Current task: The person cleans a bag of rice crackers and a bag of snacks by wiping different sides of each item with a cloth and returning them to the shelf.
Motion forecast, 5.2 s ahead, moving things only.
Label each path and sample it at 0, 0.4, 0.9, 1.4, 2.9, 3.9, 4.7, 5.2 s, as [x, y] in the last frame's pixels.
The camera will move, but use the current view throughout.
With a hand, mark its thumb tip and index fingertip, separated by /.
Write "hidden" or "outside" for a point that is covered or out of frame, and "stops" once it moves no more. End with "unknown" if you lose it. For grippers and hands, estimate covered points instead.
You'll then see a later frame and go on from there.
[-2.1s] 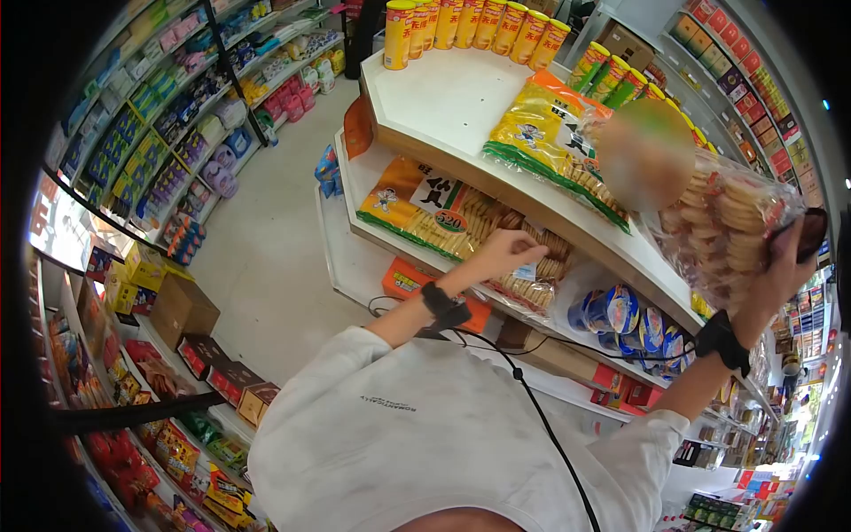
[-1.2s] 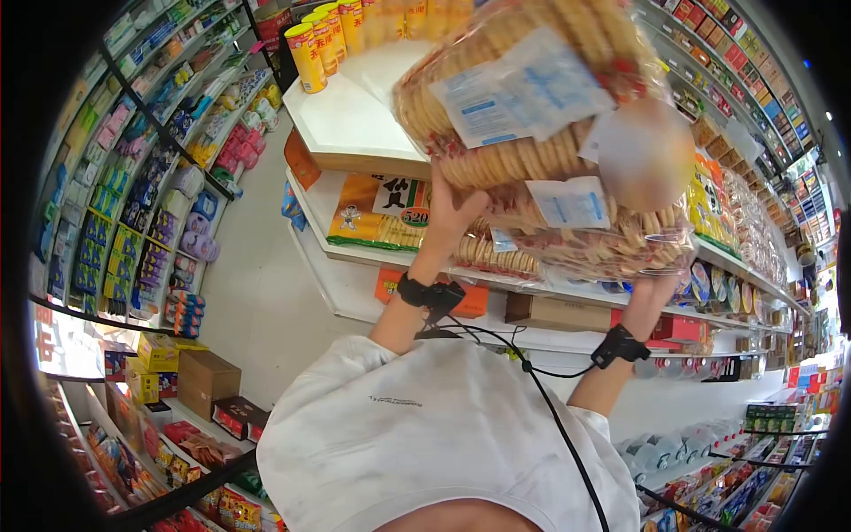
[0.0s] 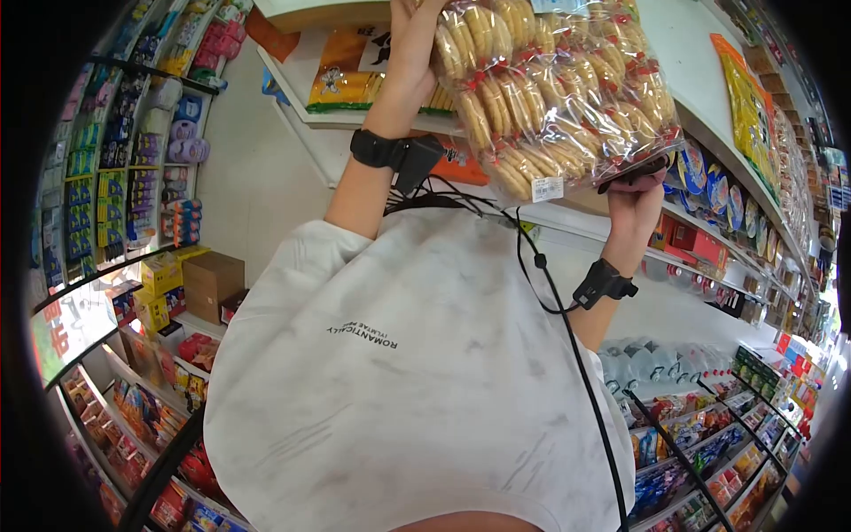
clear bag of round rice crackers: [556, 73] [549, 79] [535, 35] [533, 27] [465, 22] [519, 27] [510, 43] [509, 28]
pink cloth with black edging: [636, 177] [635, 179] [648, 177] [604, 88] outside [654, 89] outside [612, 0]
left hand: outside outside [441, 57]/[477, 54] [448, 54]/[467, 48] [436, 54]/[454, 40] [426, 45]/[469, 45] [434, 69]/[473, 64] [429, 60]/[465, 55]
right hand: [639, 163]/[653, 150] [660, 158]/[650, 151] [675, 163]/[669, 152] [560, 128]/[588, 77] outside [632, 114]/[652, 84] outside [605, 6]/outside

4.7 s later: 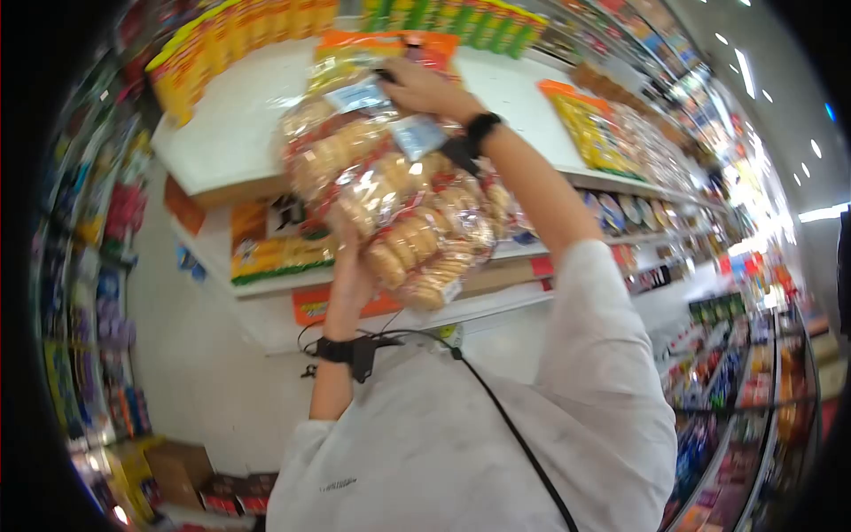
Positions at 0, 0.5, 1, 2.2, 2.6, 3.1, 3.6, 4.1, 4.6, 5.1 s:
clear bag of round rice crackers: [395, 186] [392, 175] [400, 171] [422, 185] [399, 183] [407, 169] [438, 172] [539, 104] [487, 123] [447, 139]
pink cloth with black edging: [392, 70] [458, 120] [521, 218] [441, 278] [427, 302] [520, 225] [561, 219] [602, 179] [420, 218] [535, 230]
left hand: [348, 227]/[372, 212] [343, 220]/[364, 207] [339, 220]/[360, 209] [352, 211]/[374, 196] [346, 199]/[378, 189] [341, 202]/[370, 192] [362, 193]/[386, 184] [459, 164]/[478, 168] unknown
right hand: [382, 84]/[381, 72] [455, 130]/[459, 107] [512, 220]/[510, 211] [440, 331]/[425, 293] [429, 325]/[411, 309] [530, 208]/[510, 202] [549, 215]/[549, 198] [560, 222]/[597, 147] [407, 288]/[402, 229] [522, 230]/[528, 219]

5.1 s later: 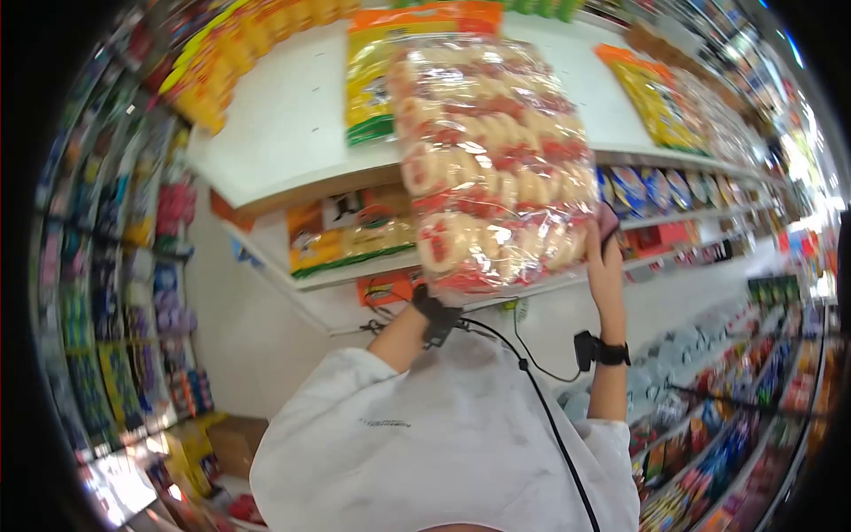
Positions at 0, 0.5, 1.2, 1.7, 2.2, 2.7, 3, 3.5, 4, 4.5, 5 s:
clear bag of round rice crackers: [510, 132] [475, 145] [470, 175] [482, 164] [482, 156] [480, 158] [484, 159] [496, 178] [485, 193] [489, 196] [482, 172]
pink cloth with black edging: [606, 226] [499, 203] [403, 64] [518, 57] [537, 125] [537, 56] [565, 106] [610, 288] [637, 300] [543, 282] [541, 276]
right hand: [593, 228]/[599, 212] [489, 254]/[481, 204] [397, 89]/[393, 64] [509, 73]/[510, 51] [521, 171]/[524, 121] [529, 60]/[524, 56] [565, 115]/[565, 91] [644, 295]/[629, 275] [651, 329]/[647, 294] [584, 261]/[554, 247] [576, 255]/[557, 240]

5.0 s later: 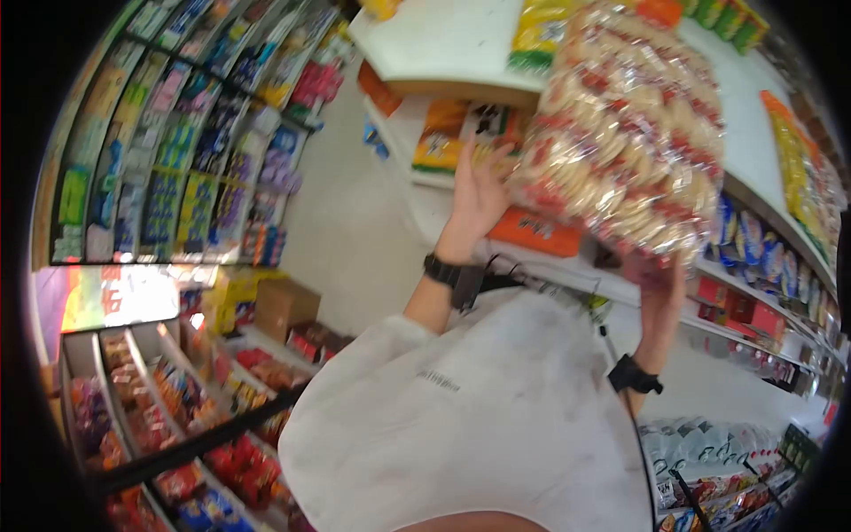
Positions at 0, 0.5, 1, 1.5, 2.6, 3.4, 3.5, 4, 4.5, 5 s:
clear bag of round rice crackers: [625, 133] [639, 135] [648, 137] [744, 165] [760, 124] [753, 112] stops
yellow and orange snack bag: [548, 29] [548, 29] [548, 29] [548, 29] [548, 29] [548, 29] [548, 29] [595, 17] outside [627, 91]
pink cloth with black edging: [641, 262] [684, 272] [697, 281] [775, 291] [809, 253] [742, 150] [721, 126] [707, 95] [748, 134] [757, 199]
left hand: [477, 142]/[516, 145] [566, 158]/[564, 126] [581, 166]/[581, 116] [740, 178]/[723, 137] [764, 184]/[763, 145] [527, 37]/[510, 32] [521, 37]/[496, 33] [511, 3]/[527, 30] outside/[546, 8] [510, 86]/[526, 86]
right hand: [680, 257]/[669, 236] [672, 257]/[671, 250] [690, 273]/[687, 260] [772, 283]/[769, 276] [816, 253]/[817, 245] [757, 155]/[756, 155] [742, 124]/[727, 126] [696, 88]/[701, 103] [738, 120]/[749, 132] [767, 196]/[762, 212]

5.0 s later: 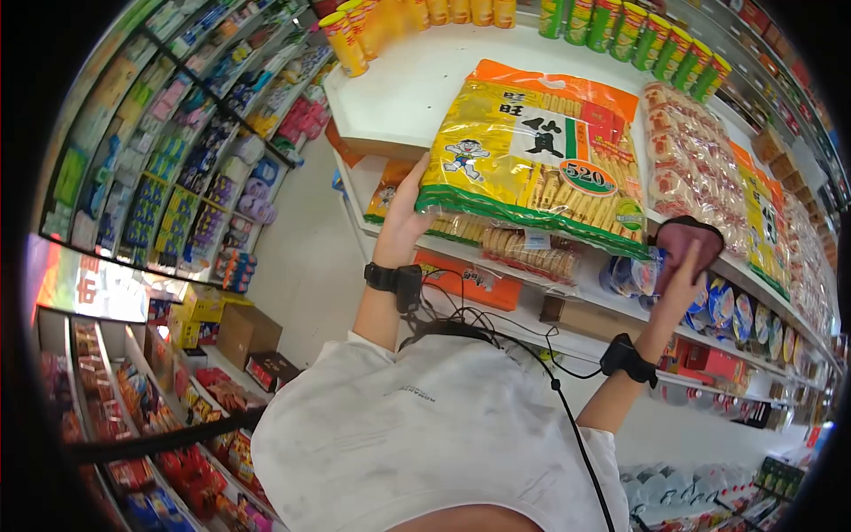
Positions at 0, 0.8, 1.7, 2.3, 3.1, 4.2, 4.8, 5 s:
yellow and orange snack bag: [539, 153] [545, 151] [544, 154] [540, 155] [511, 144] [520, 143] [531, 144] [527, 152]
pink cloth with black edging: [687, 246] [412, 153] [446, 128] [461, 124] [468, 82] [458, 67] [603, 117] [588, 158]
left hand: [426, 154]/[445, 153] [421, 194]/[445, 187] [423, 189]/[434, 169] [422, 191]/[430, 167] [421, 190]/[433, 166] [418, 194]/[430, 173] stops
right hand: [695, 242]/[696, 259] [389, 188]/[394, 165] [416, 161]/[422, 139] [434, 149]/[448, 119] [455, 103]/[471, 85] [448, 75]/[456, 73] [595, 127]/[603, 120] [580, 193]/[593, 162]

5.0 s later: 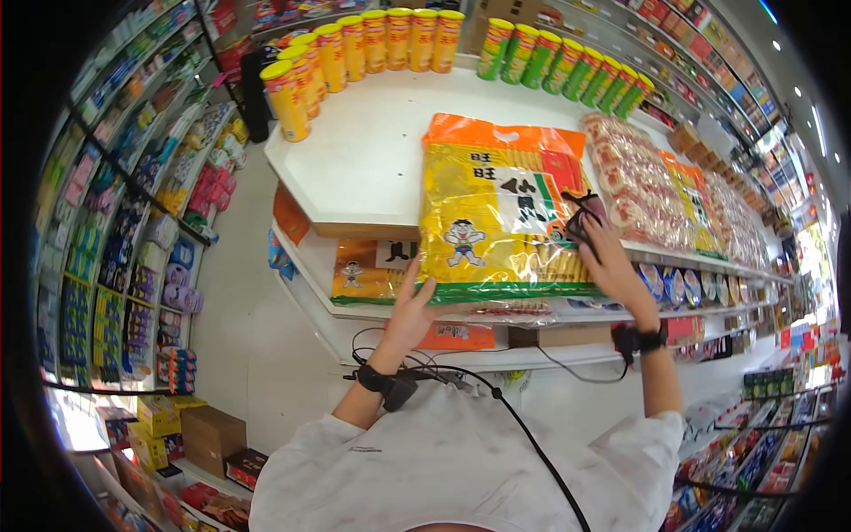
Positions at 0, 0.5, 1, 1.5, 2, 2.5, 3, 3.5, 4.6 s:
pink cloth with black edging: [585, 217] [585, 192] [480, 182] [588, 204] [582, 215] [494, 257] [575, 257] [594, 266] [549, 316]
right hand: [585, 250]/[587, 219] [578, 208]/[583, 191] [478, 211]/[476, 194] [572, 223]/[577, 202] [575, 244]/[582, 216] [470, 300]/[479, 259] [547, 280]/[571, 254] [571, 289]/[592, 262] [578, 297]/[563, 288]

